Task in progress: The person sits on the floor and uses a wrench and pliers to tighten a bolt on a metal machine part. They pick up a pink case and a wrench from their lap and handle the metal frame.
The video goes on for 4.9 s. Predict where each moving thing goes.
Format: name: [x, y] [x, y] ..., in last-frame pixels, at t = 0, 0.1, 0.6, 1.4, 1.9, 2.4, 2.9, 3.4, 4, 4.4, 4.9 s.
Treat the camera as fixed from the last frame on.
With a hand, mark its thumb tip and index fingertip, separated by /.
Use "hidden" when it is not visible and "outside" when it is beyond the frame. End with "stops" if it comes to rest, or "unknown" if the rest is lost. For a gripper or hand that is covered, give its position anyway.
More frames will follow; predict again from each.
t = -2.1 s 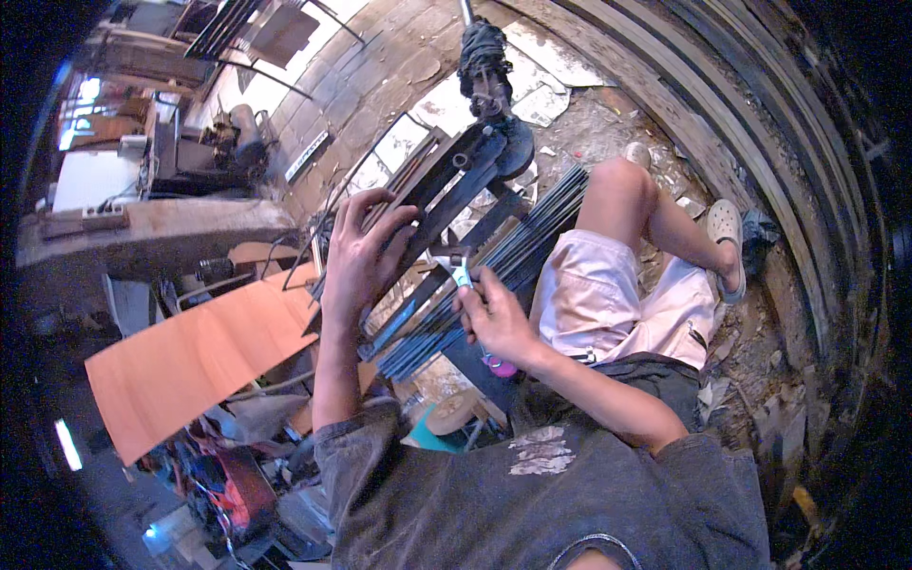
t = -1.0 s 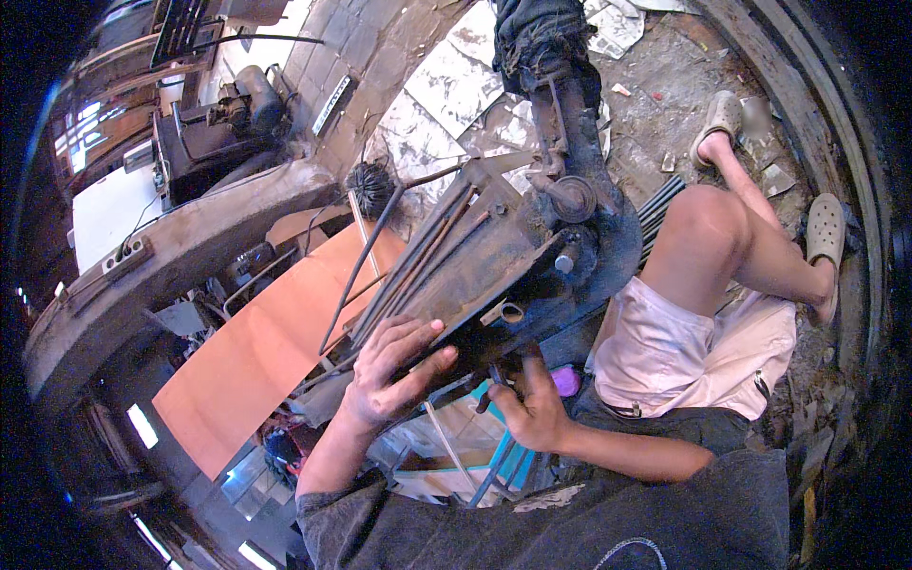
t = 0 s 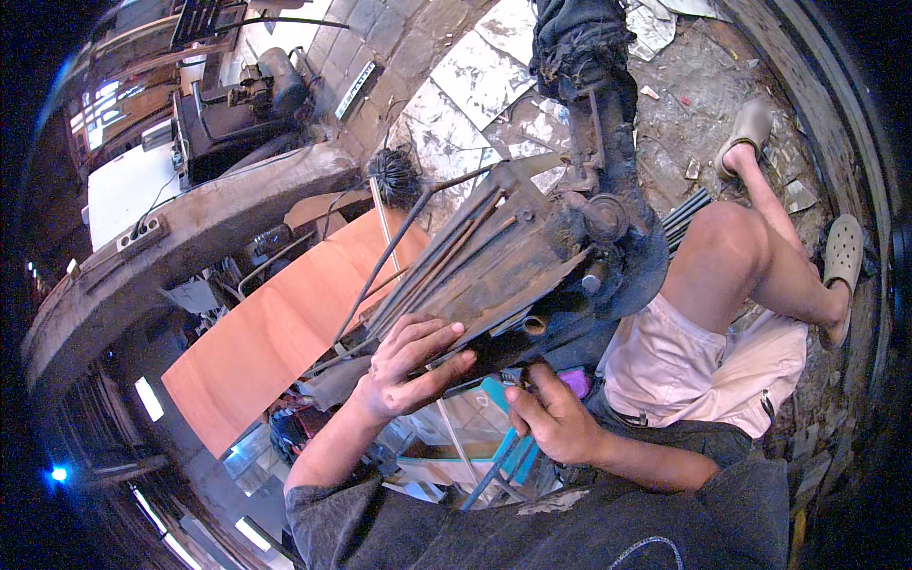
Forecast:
adjustable steel wrench: [527, 383] [531, 381] [525, 382] [541, 382] [540, 381] [579, 409] [555, 392] [519, 416] [532, 403] [542, 389] [545, 386]
right hand: [507, 394]/[503, 383] [513, 391]/[509, 382] [505, 390]/[500, 381] [510, 386]/[523, 378] [508, 386]/[517, 376] [534, 397]/[533, 406] [523, 394]/[516, 401] [513, 376]/[488, 376] [524, 343]/[496, 356] [517, 333]/[488, 355] [518, 325]/[483, 345]

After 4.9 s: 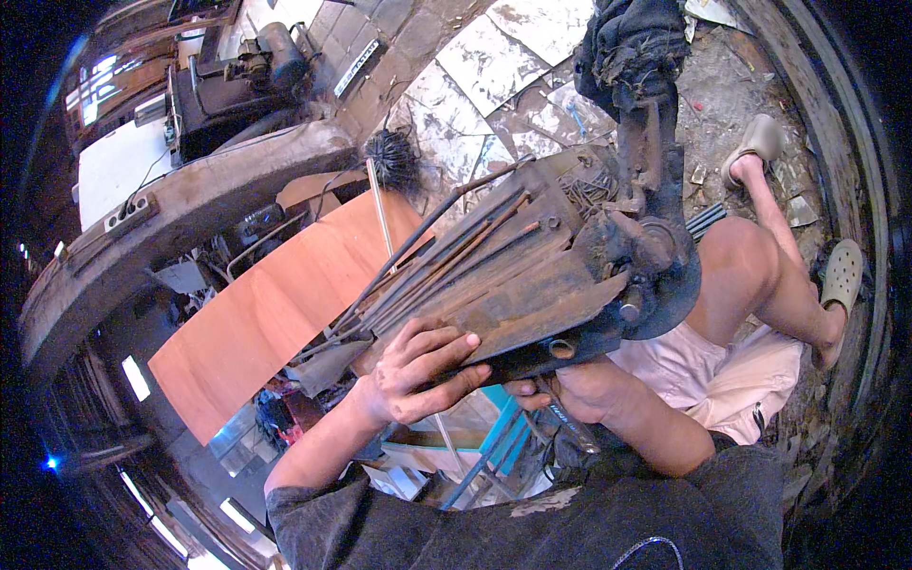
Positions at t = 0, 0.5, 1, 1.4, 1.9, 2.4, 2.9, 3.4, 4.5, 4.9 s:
adjustable steel wrench: [553, 393] [575, 403] [578, 408] [566, 397] [575, 401] [586, 389] [584, 397] [589, 375] [583, 415] [595, 417]
left hand: [471, 382]/[482, 368] [472, 380]/[482, 367] [466, 376]/[484, 355] [471, 371]/[488, 348] [467, 369]/[492, 345] [469, 364]/[494, 341] [477, 364]/[492, 342] [435, 436]/[402, 427] [549, 393]/[549, 363] [568, 413]/[565, 375]
right hand: [529, 331]/[490, 348] [540, 347]/[518, 366] [546, 353]/[530, 367] [541, 353]/[531, 376] [549, 348]/[532, 367] [550, 340]/[536, 368] [555, 348]/[537, 371] [566, 309]/[538, 330] [579, 404]/[588, 400] [590, 402]/[602, 402]

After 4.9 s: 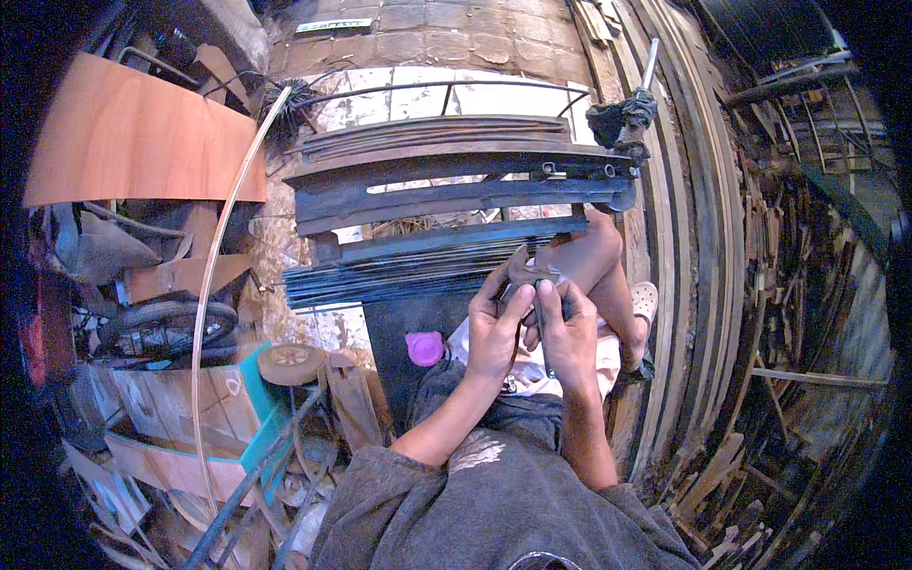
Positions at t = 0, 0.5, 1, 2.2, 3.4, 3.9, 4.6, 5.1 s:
adjustable steel wrench: [542, 305] [541, 306] [538, 278] [548, 268] [558, 271] stops
left hand: [528, 290]/[521, 262] [526, 278]/[523, 257] [532, 248]/[523, 223] [537, 223]/[544, 239] [558, 216]/[549, 218] [554, 216]/[547, 220] [554, 219]/[539, 213] [552, 218]/[538, 213]
right hand: [542, 287]/[537, 302] [545, 291]/[545, 300] [540, 255]/[533, 261] [560, 224]/[548, 237] [565, 242]/[557, 234] [562, 238]/[556, 228] [559, 240]/[549, 237] [559, 240]/[551, 235]

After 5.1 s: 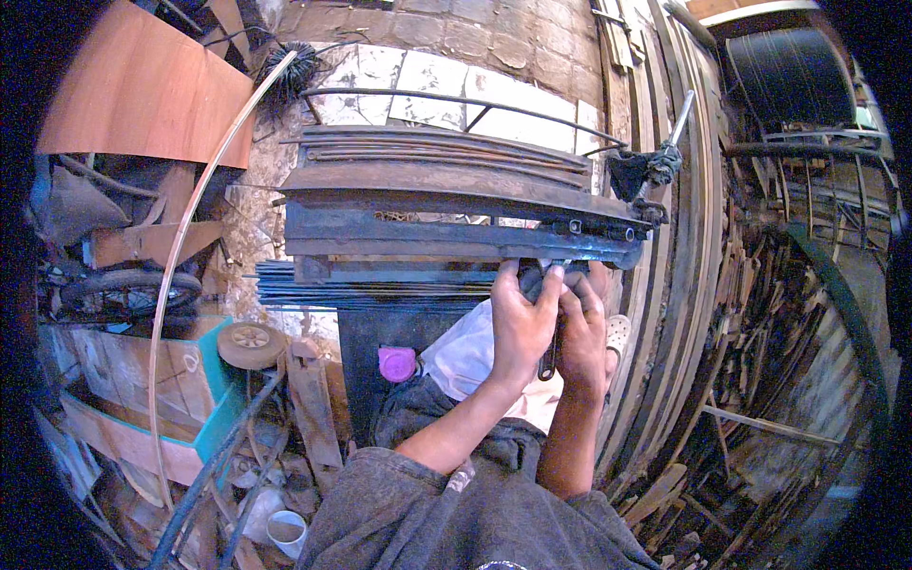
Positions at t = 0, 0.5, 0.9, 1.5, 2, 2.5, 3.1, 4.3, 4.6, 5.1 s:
adjustable steel wrench: [553, 322] [550, 312] [550, 305] [538, 307] [535, 308] [541, 303] [538, 301] [574, 289] [564, 287] [517, 311]
left hand: [562, 268]/[546, 257] [558, 264]/[547, 252] [556, 261]/[540, 240] [524, 266]/[510, 242] [520, 262]/[515, 265] [531, 258]/[527, 261] [522, 305]/[507, 299] [537, 233]/[561, 217] [534, 235]/[555, 219] [507, 283]/[499, 261]
right hand: [561, 288]/[552, 280] [549, 315]/[552, 280] [548, 321]/[548, 289] [551, 326]/[545, 288] [546, 331]/[548, 290] [551, 326]/[549, 288] [543, 320]/[540, 290] [573, 304]/[573, 273] [566, 305]/[566, 277] [515, 333]/[521, 302]

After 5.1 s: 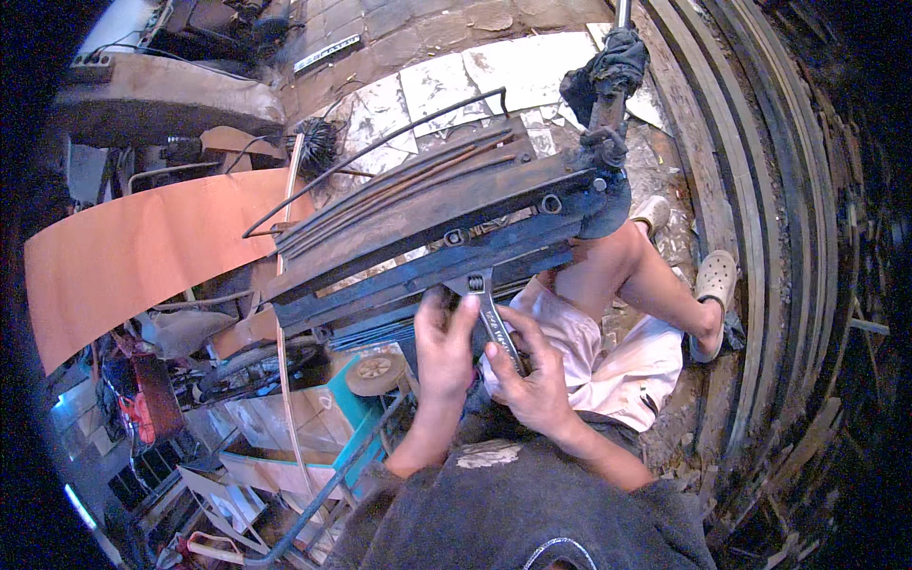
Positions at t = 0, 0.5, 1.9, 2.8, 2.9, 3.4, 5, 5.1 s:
adjustable steel wrench: [494, 323] [475, 325] [470, 315] [514, 295] [516, 294] [531, 278] [452, 317] [453, 316]
left hand: [472, 299]/[464, 278] [451, 287]/[447, 263] [453, 282]/[456, 264] [488, 272]/[488, 257] [490, 272]/[489, 258] [505, 270]/[504, 254] [425, 291]/[423, 263] [426, 290]/[424, 262]
right hand: [492, 348]/[501, 311] [470, 350]/[488, 314] [471, 334]/[478, 298] [523, 313]/[514, 274] [524, 311]/[513, 272] [539, 294]/[522, 268] [452, 336]/[459, 296] [454, 336]/[460, 296]

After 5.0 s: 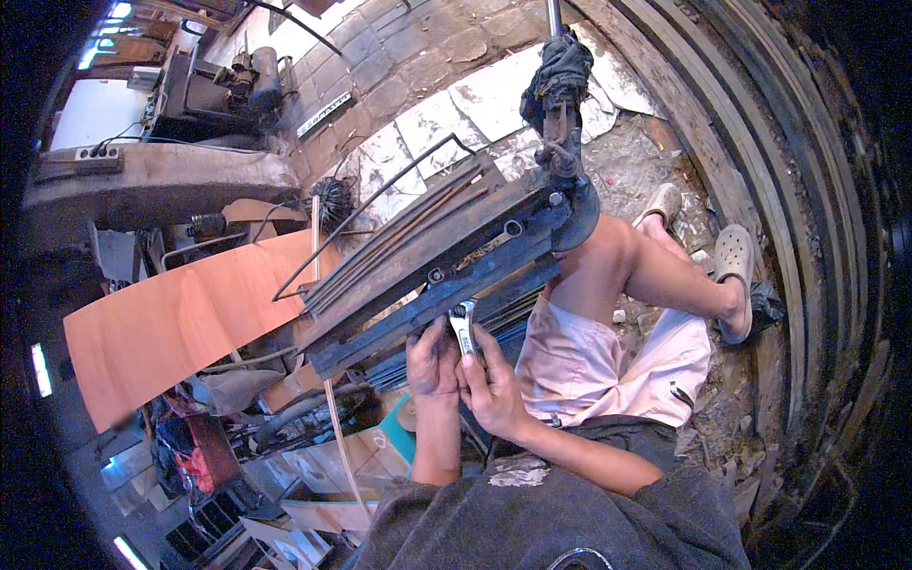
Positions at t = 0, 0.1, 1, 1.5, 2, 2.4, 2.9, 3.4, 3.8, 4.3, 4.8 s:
adjustable steel wrench: [465, 342] [465, 341] [461, 335] [466, 336] [466, 337] [472, 343] [484, 341] [497, 350] [508, 336] [524, 320] [530, 306]
left hand: [437, 322]/[431, 298] [438, 321]/[433, 297] [431, 315]/[429, 294] [424, 304]/[445, 286] [422, 310]/[441, 289] [425, 310]/[446, 294] [436, 311]/[454, 293] [446, 308]/[461, 288] [452, 310]/[461, 287] [456, 308]/[464, 282] [461, 309]/[463, 285]
right hand: [465, 359]/[469, 322] [466, 359]/[470, 322] [461, 348]/[459, 316] [464, 347]/[454, 317] [462, 346]/[454, 325] [466, 345]/[455, 315] [480, 340]/[462, 316] [493, 326]/[490, 363] [499, 313]/[515, 355] [507, 311]/[530, 341] [507, 302]/[524, 333]

